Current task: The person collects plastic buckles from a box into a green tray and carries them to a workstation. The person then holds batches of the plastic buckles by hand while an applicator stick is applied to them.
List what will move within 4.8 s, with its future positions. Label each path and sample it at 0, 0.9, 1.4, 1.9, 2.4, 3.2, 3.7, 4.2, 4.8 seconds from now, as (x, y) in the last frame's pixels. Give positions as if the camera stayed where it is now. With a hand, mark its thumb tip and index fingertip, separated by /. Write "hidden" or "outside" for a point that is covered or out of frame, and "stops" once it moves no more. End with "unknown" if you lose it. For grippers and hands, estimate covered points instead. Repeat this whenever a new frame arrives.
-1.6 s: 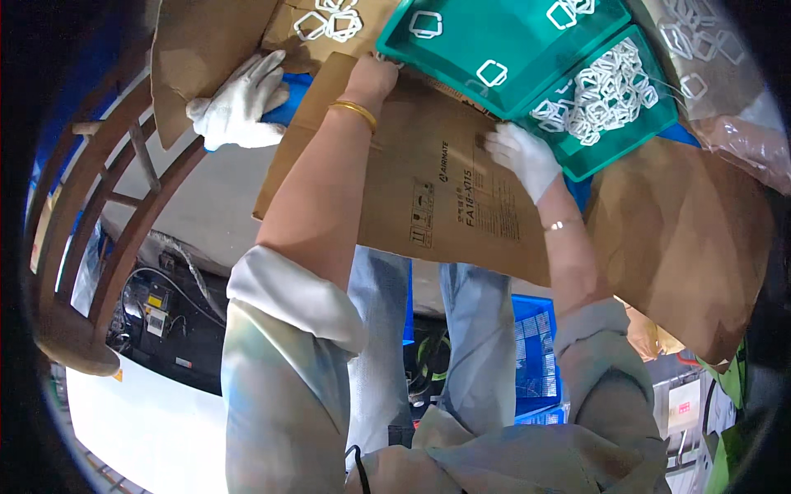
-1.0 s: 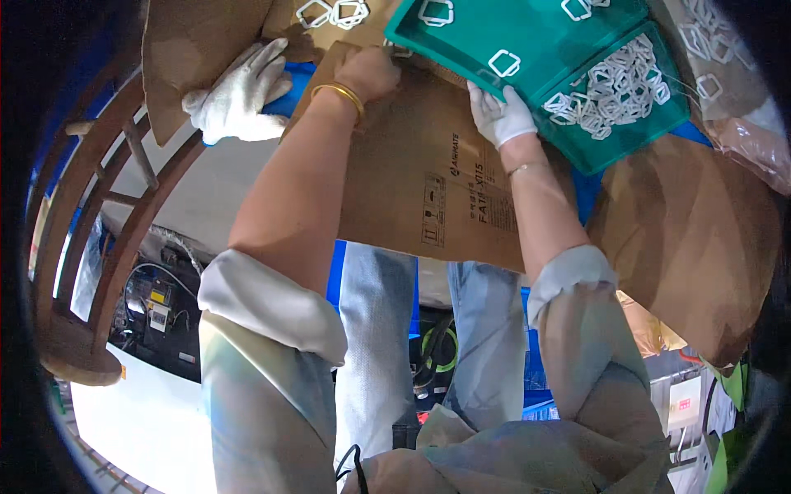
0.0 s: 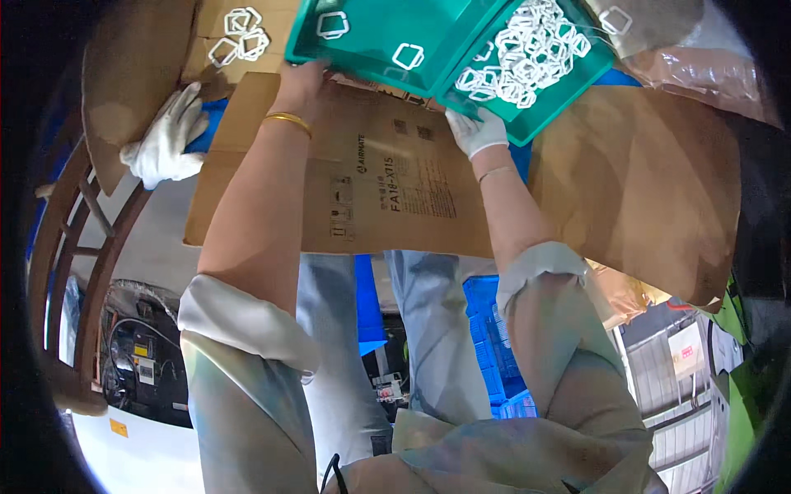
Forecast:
left hand: (332, 54)/(322, 49) (407, 136)/(374, 95) (383, 423)/(364, 405) (225, 430)/(210, 418) (148, 412)/(145, 405) (119, 373)/(120, 367) (84, 386)/(80, 375) unknown
right hand: (482, 107)/(464, 106) (502, 203)/(511, 185) (431, 368)/(448, 320) (69, 304)/(87, 260) (128, 313)/(145, 274) (136, 360)/(157, 345) unknown

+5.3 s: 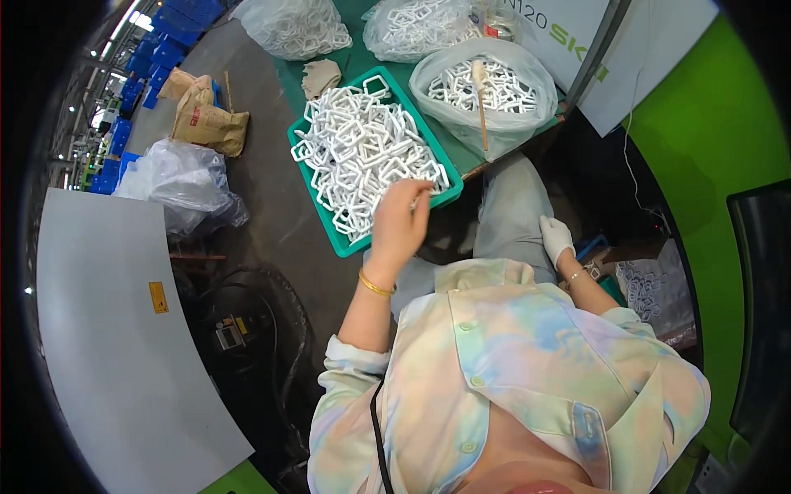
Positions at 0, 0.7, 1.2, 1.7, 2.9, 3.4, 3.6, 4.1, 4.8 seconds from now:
cloth-wrapped applicator stick: (481, 101) (481, 101) (478, 99) (488, 94) (449, 190) (455, 179) (457, 180) (475, 189) (463, 137)
left hand: (427, 196)/(429, 190) (407, 181)/(404, 180) (409, 183)/(407, 181) (405, 167)/(396, 147) (376, 149)/(366, 140) (381, 150)/(373, 141) (379, 152)/(372, 142) (417, 176)/(414, 156) (495, 289)/(489, 292)
right hand: (543, 217)/(542, 229) (491, 116)/(501, 107) (476, 116)/(486, 112) (499, 128)/(496, 126) (475, 228)/(468, 230) (477, 222)/(469, 225) (478, 223)/(470, 226) (491, 227)/(484, 226) (475, 157)/(470, 147)

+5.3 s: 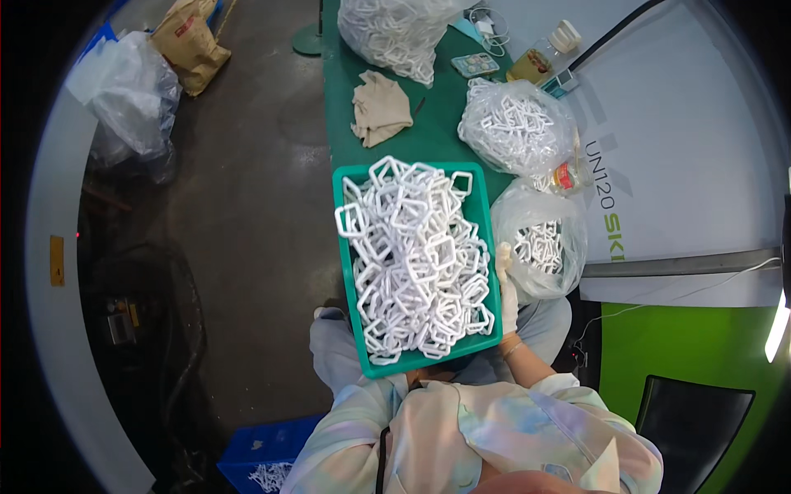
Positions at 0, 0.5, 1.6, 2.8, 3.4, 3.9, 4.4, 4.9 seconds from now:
cloth-wrapped applicator stick: (504, 267) (502, 233) (518, 238) (487, 220) (487, 232) (497, 254) (565, 254) (529, 266)
bunch of white plastic buckles: hidden hidden hidden hidden (416, 244) (440, 258) (535, 271) (520, 277)
left hand: (422, 384)/(415, 380) (423, 378)/(414, 375) (395, 400)/(399, 400) (478, 356)/(477, 349) (436, 257)/(430, 248) (440, 264)/(440, 259) (536, 266)/(533, 255) (516, 283)/(511, 275)
right hand: (488, 282)/(487, 271) (491, 269)/(495, 258) (514, 270)/(503, 266) (486, 259)/(490, 257) (488, 270)/(491, 264) (499, 294)/(497, 284) (553, 290)/(550, 282) (526, 304)/(522, 300)

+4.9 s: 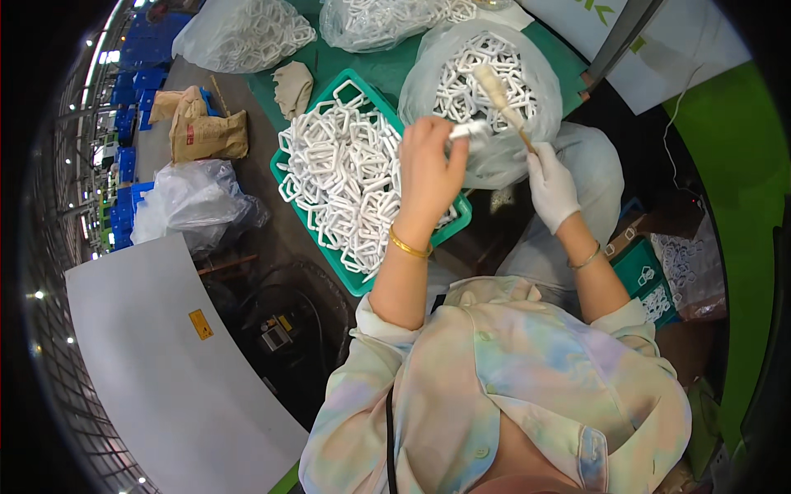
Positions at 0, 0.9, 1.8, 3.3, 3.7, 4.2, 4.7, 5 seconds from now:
cloth-wrapped applicator stick: (506, 107) (454, 88) (682, 230) (492, 104) (545, 92) (557, 95) (521, 110) (513, 110)
bunch of white plastic buckles: (467, 132) (480, 137) (437, 135) (423, 125) (452, 101) hidden hidden hidden
left hand: (463, 142)/(453, 137) (464, 135)/(459, 116) (441, 114)/(459, 117) (437, 109)/(457, 107) (443, 107)/(446, 86) (454, 169)/(452, 156) (375, 167)/(364, 147) (349, 155)/(342, 140)
right hand: (530, 155)/(528, 152) (488, 148)/(489, 136) (681, 311)/(719, 54) (516, 162)/(510, 165) (561, 148)/(547, 153) (571, 149)/(556, 150) (542, 160)/(529, 156) (537, 163)/(525, 159)

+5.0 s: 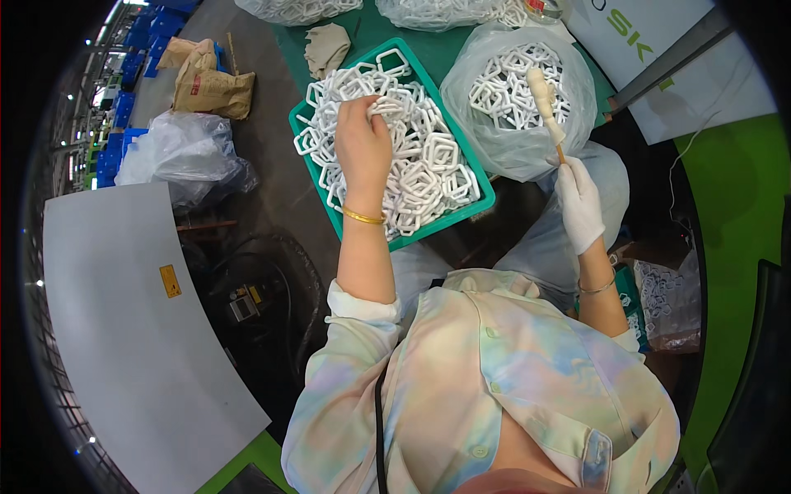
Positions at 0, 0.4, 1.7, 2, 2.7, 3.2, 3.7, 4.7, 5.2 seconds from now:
cloth-wrapped applicator stick: (549, 114) (536, 115) (480, 128) (492, 100) (494, 116) (586, 97) (581, 105) (558, 112) (455, 112)
bunch of white plastic buckles: (384, 109) (412, 116) (445, 129) (482, 136) (459, 134) hidden hidden hidden hidden
left hand: (382, 119)/(379, 102) (409, 125)/(414, 109) (452, 115)/(462, 107) (490, 117)/(510, 106) (487, 121)/(498, 93) (485, 87)/(476, 48) (505, 97)/(497, 68) (444, 163)/(432, 137) (410, 148)/(406, 137)
right hand: (561, 165)/(549, 160) (551, 166)/(540, 159) (513, 171)/(508, 165) (501, 159)/(506, 148) (537, 157)/(534, 154) (591, 144)/(578, 144) (587, 151)/(574, 151) (571, 158)/(560, 157) (475, 163)/(478, 148)

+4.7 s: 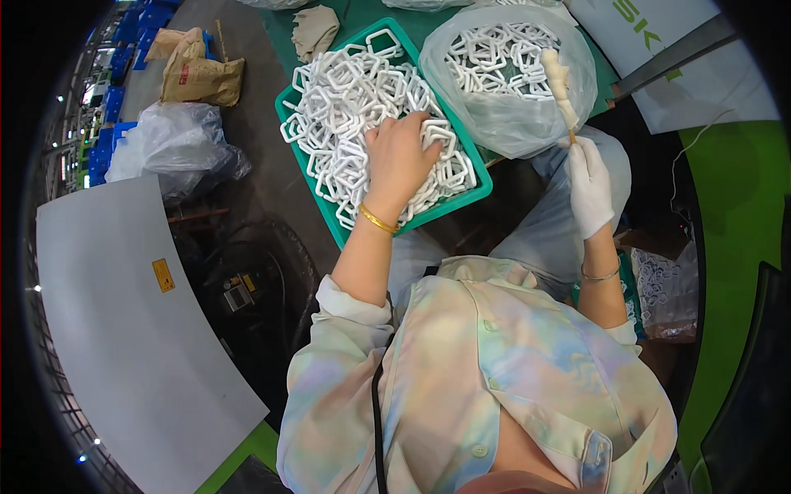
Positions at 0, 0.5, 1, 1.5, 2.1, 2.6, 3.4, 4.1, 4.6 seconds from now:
cloth-wrapped applicator stick: (561, 96) (452, 94) (429, 73) (461, 97) (495, 71) (465, 107) (469, 106) (513, 96) (464, 109)
bunch of white plastic buckles: (420, 126) (408, 126) (420, 130) (429, 126) (474, 134) (456, 147) (446, 130) (461, 121) (458, 113)
left hand: (439, 147)/(427, 120) (403, 131)/(399, 120) (420, 127)/(429, 120) (430, 129)/(426, 121) (474, 127)/(484, 117) (470, 125)/(479, 110) (432, 136)/(444, 113) (455, 121)/(463, 106) (439, 109)/(455, 86)
right hand: (574, 145)/(562, 143) (472, 148)/(475, 132) (438, 121)/(443, 121) (491, 150)/(486, 144) (490, 141)/(494, 130) (467, 193)/(468, 159) (502, 166)/(495, 155) (527, 155)/(521, 151) (511, 153)/(510, 146)

